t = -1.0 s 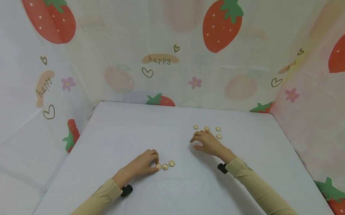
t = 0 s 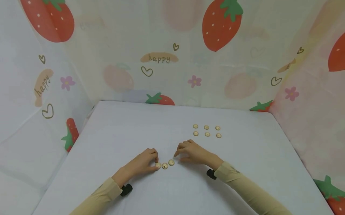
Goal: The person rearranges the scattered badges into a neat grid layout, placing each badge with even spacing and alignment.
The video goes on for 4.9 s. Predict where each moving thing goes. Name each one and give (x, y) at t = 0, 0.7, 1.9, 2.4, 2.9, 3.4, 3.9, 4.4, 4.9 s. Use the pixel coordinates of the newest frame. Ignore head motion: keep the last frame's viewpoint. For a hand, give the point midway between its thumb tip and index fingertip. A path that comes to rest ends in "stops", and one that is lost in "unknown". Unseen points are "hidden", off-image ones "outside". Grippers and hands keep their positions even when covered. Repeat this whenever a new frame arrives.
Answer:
round gold badge: (171, 162) (171, 162) (173, 160) (177, 156) (184, 154) (189, 153) (195, 152) (201, 151) (208, 150)
right hand: (175, 155) (170, 159) (171, 158) (176, 153) (181, 151) (186, 150) (191, 149) (197, 149) (204, 148)

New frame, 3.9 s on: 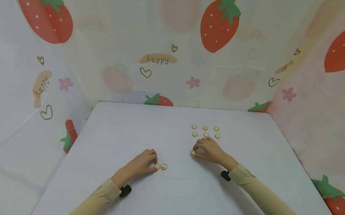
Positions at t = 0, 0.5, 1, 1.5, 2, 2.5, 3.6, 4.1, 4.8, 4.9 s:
round gold badge: (194, 152) (200, 152) (206, 150) (212, 148) (216, 146) (218, 144) (219, 144) (218, 143) hidden hidden
right hand: (190, 150) (196, 150) (202, 148) (208, 145) (211, 143) (213, 142) (214, 142) (214, 141) (212, 139) (211, 140)

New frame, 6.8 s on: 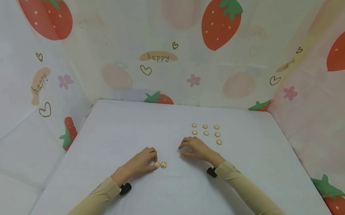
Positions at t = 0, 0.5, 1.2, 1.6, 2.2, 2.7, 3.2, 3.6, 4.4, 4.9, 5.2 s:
round gold badge with dark spot: (163, 165) (163, 165) (163, 165) (163, 165) (163, 166) (164, 165) (168, 161) (172, 157) (181, 153) (187, 149) (191, 148)
right hand: (178, 149) (172, 153) (165, 159) (163, 161) (162, 162) (163, 162) (166, 159) (170, 154) (178, 150) (184, 147) (188, 146)

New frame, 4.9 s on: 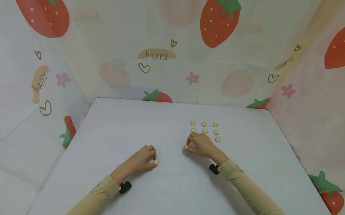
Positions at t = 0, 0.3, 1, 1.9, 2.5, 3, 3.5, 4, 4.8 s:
round gold badge with dark spot: (185, 147) (190, 145) (197, 143) (205, 141) stops
round gold badge: (156, 162) (156, 162) (156, 162) (156, 162) (156, 162) (156, 162) (157, 162) (159, 161) (173, 155)
left hand: (156, 159) (156, 159) (155, 159) (156, 159) (155, 159) (156, 159) (156, 159) (158, 157) (170, 151)
right hand: (183, 145) (187, 143) (195, 141) (202, 139) stops

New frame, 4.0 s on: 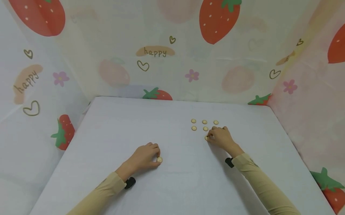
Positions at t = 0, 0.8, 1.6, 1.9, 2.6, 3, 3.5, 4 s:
round gold badge: (160, 160) (173, 153) (188, 144) (191, 141) (195, 137) stops
left hand: (159, 156) (171, 150) (184, 141) (188, 138) (190, 134) stops

